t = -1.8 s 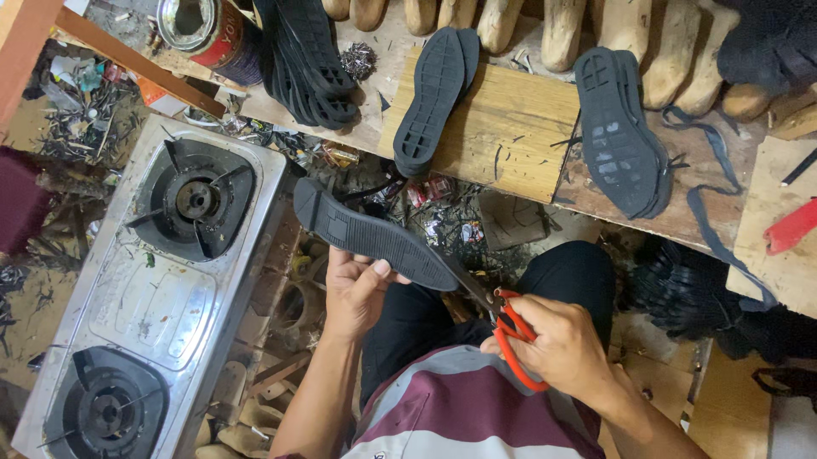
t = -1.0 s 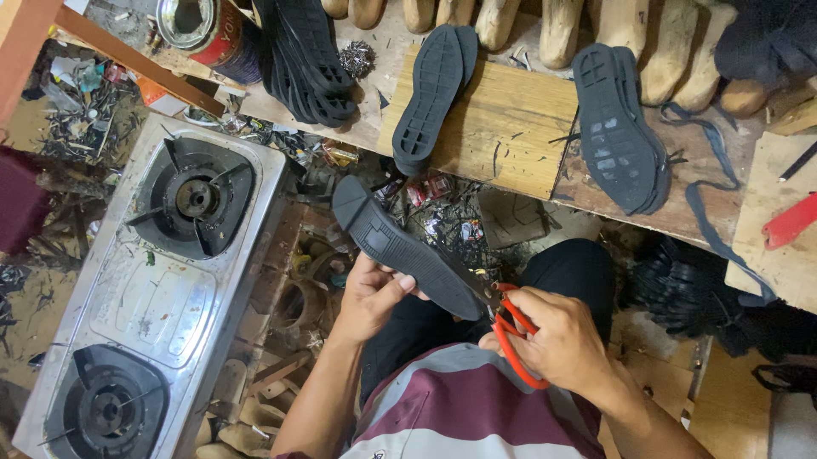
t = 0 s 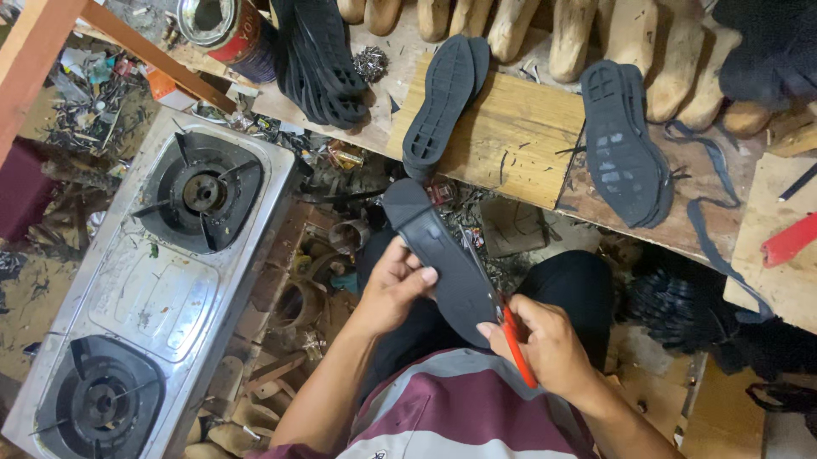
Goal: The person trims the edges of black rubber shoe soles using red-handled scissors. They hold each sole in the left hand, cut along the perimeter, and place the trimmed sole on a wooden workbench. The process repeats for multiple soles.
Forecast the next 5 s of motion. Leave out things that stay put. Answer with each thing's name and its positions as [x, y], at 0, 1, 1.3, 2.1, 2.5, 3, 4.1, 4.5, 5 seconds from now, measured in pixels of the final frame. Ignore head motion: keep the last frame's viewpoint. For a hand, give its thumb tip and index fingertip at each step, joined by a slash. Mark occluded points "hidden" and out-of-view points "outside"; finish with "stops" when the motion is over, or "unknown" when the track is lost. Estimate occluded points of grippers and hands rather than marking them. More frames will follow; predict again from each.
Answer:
red-handled scissors: [500, 310] [483, 318] [477, 318] [485, 323] [501, 311] [504, 313] [511, 287] [515, 289] [532, 281]
black rubber shoe sole: [442, 263] [412, 270] [423, 285] [434, 276] [425, 260] [414, 272] [399, 318] [402, 320] [402, 293]
left hand: [429, 272]/[428, 233] [404, 265]/[401, 231] [417, 277]/[414, 242] [408, 262]/[414, 230] [412, 266]/[411, 226] [405, 275]/[407, 228] [401, 255]/[441, 300] [410, 257]/[445, 305] [387, 240]/[425, 228]
right hand: [484, 332]/[513, 333] [474, 351]/[489, 325] [463, 345]/[482, 311] [471, 344]/[494, 336] [483, 343]/[505, 310] [493, 348]/[518, 317] [509, 319]/[529, 282] [508, 327]/[532, 283] [518, 309]/[544, 289]

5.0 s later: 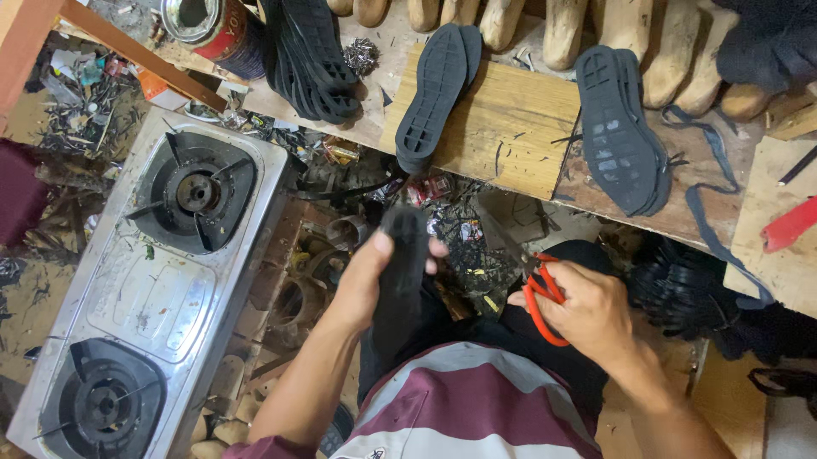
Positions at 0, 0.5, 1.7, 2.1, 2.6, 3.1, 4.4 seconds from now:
red-handled scissors: [530, 272] [550, 249] [493, 276] [497, 279] [501, 282] [507, 283] [553, 277]
black rubber shoe sole: [400, 287] [442, 284] [360, 244] [364, 246] [372, 244] [376, 236] [443, 77]
left hand: [382, 234]/[421, 220] [323, 241]/[375, 218] [407, 252]/[404, 244] [408, 255]/[405, 247] [408, 255]/[402, 246] [413, 249]/[405, 233] [439, 127]/[427, 102]
right hand: [517, 300]/[543, 279] [524, 297]/[528, 274] [477, 310]/[514, 277] [482, 314]/[516, 275] [491, 315]/[522, 273] [497, 318]/[525, 282] [540, 283]/[564, 269]

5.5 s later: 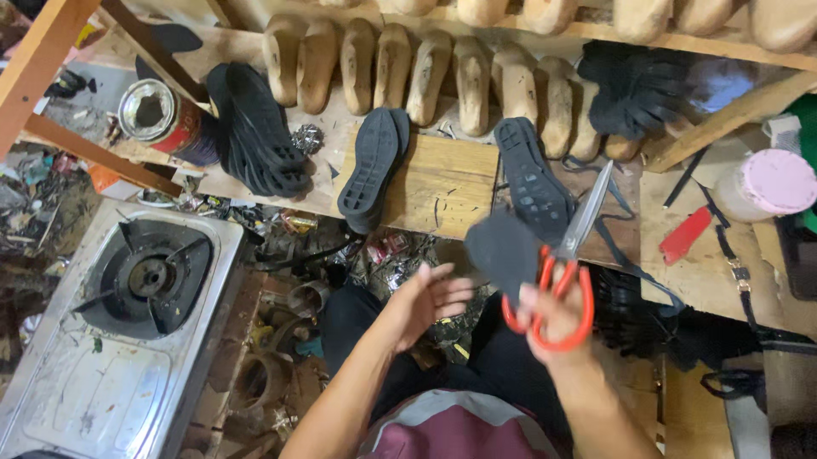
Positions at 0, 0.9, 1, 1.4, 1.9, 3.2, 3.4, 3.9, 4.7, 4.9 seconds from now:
red-handled scissors: [560, 261] [461, 309] [461, 310] [471, 323] [474, 331] [480, 344] [480, 337] [472, 312] [468, 339] [474, 328]
black rubber shoe sole: [506, 258] [416, 338] [415, 331] [384, 348] [371, 353] [371, 372] [370, 369] [391, 278] [372, 294] [376, 294]
left hand: [428, 266]/[456, 264] [401, 287]/[412, 271] [407, 293]/[419, 279] [398, 308]/[407, 311] [394, 324]/[407, 325] [400, 361]/[398, 368] [400, 361]/[397, 366] [409, 320]/[409, 285] [398, 320]/[386, 288] [403, 324]/[400, 300]
right hand: [531, 299]/[529, 272] [451, 339]/[477, 302] [451, 339]/[477, 303] [471, 352]/[487, 316] [474, 368]/[491, 323] [490, 375]/[496, 332] [489, 363]/[497, 322] [458, 344]/[459, 322] [467, 370]/[483, 338] [461, 359]/[467, 334]

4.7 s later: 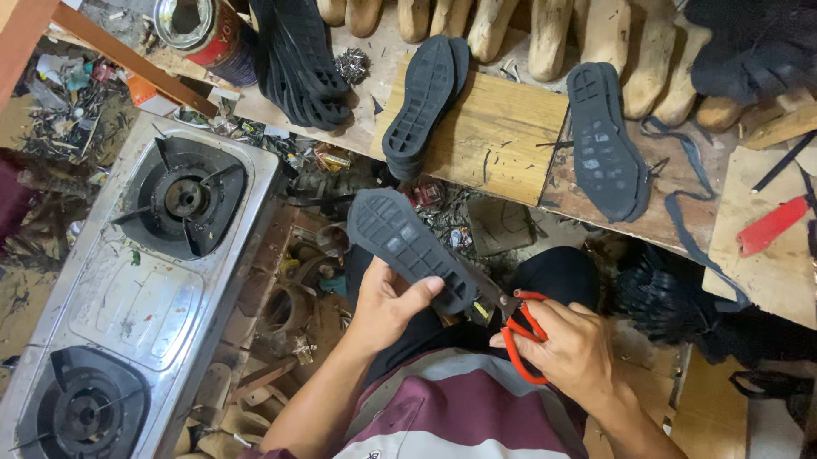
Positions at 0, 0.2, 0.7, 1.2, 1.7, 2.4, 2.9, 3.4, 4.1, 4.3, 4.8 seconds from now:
red-handled scissors: [506, 310] [511, 298] [501, 297] [502, 297] [474, 310] [471, 305] [472, 304] [475, 307] [476, 311] [480, 310] [473, 305]
black rubber shoe sole: [410, 250] [415, 251] [422, 277] [408, 271] [417, 273] [418, 273] [420, 274] [419, 278] stops
left hand: [434, 280]/[424, 245] [439, 285]/[437, 259] [404, 287]/[387, 205] [390, 252]/[388, 229] [406, 266]/[407, 241] [411, 275]/[413, 250] [414, 275]/[416, 250] [410, 279]/[416, 255] [406, 274]/[413, 249] [395, 266]/[403, 248] [401, 266]/[407, 252]
right hand: [500, 341]/[522, 312] [493, 328]/[502, 303] [498, 326]/[473, 314] [490, 326]/[492, 306] [457, 343]/[479, 305] [455, 337]/[472, 312] [455, 340]/[471, 308] [458, 346]/[481, 306] [463, 339]/[484, 316] [469, 336]/[485, 320] [456, 335]/[477, 300]

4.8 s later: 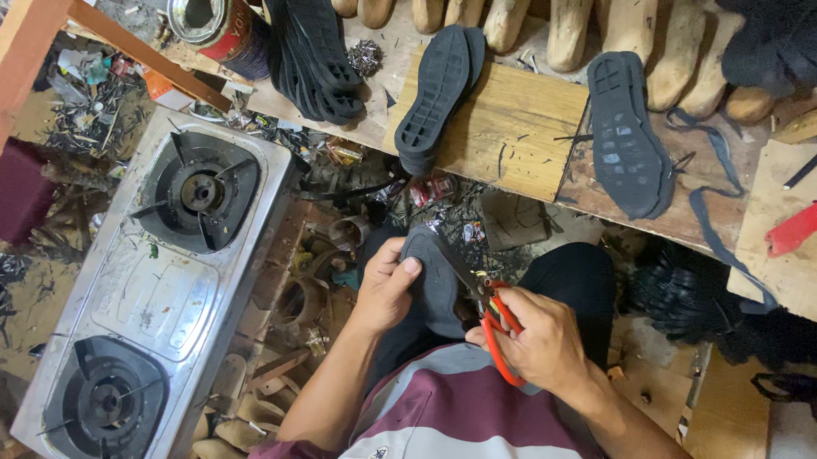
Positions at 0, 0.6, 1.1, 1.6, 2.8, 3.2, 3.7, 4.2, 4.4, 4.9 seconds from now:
red-handled scissors: [486, 303] [499, 311] [496, 315] [498, 313] [522, 330] [527, 307] [542, 264] [499, 309] [496, 314] [492, 317]
black rubber shoe sole: [433, 279] [423, 272] [428, 282] [427, 282] [423, 304] [444, 316] [476, 276] [367, 233] [367, 234] [370, 241]
left hand: [413, 262]/[420, 249] [409, 267]/[417, 255] [416, 278]/[426, 268] [416, 279]/[425, 270] [416, 304]/[425, 293] [440, 315]/[451, 305] [438, 321]/[488, 321] [379, 250]/[370, 220] [377, 252]/[366, 222] [381, 260]/[373, 232]
right hand: [469, 333]/[491, 299] [484, 340]/[500, 318] [480, 348]/[501, 318] [483, 349]/[500, 313] [527, 369]/[539, 335] [508, 344]/[521, 316] [502, 300]/[505, 285] [487, 336]/[498, 309] [483, 346]/[500, 310] [477, 350]/[503, 328]

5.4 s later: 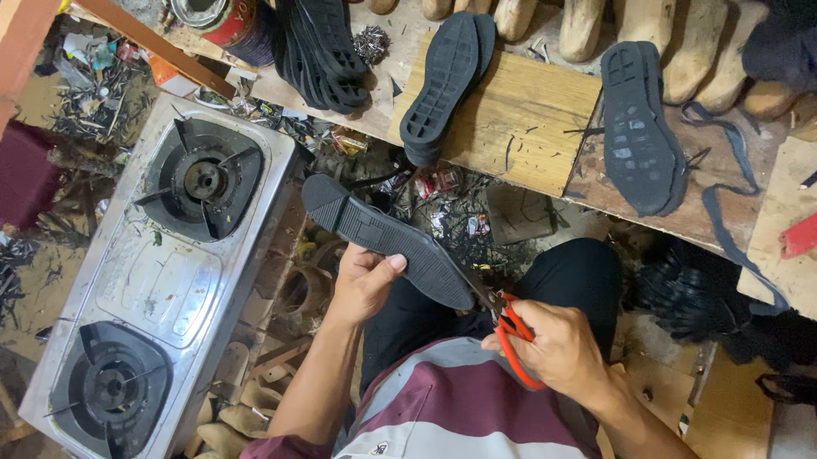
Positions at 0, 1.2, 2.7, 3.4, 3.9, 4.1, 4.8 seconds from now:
red-handled scissors: [499, 316] [497, 320] [482, 323] [501, 310] [516, 302] [525, 297] [512, 305]
black rubber shoe sole: [389, 241] [411, 256] [426, 279] [424, 250] [434, 257] [440, 187] [464, 96]
left hand: [400, 261]/[395, 231] [417, 282]/[422, 245] [428, 279]/[429, 253] [413, 263]/[411, 220] [427, 258]/[427, 231] [395, 219]/[373, 202] [446, 156]/[445, 126]
right hand: [483, 345]/[512, 322] [481, 348]/[506, 330] [466, 345]/[490, 338] [482, 332]/[505, 320] [497, 326]/[519, 314] [509, 321]/[521, 305] [499, 325]/[513, 318]

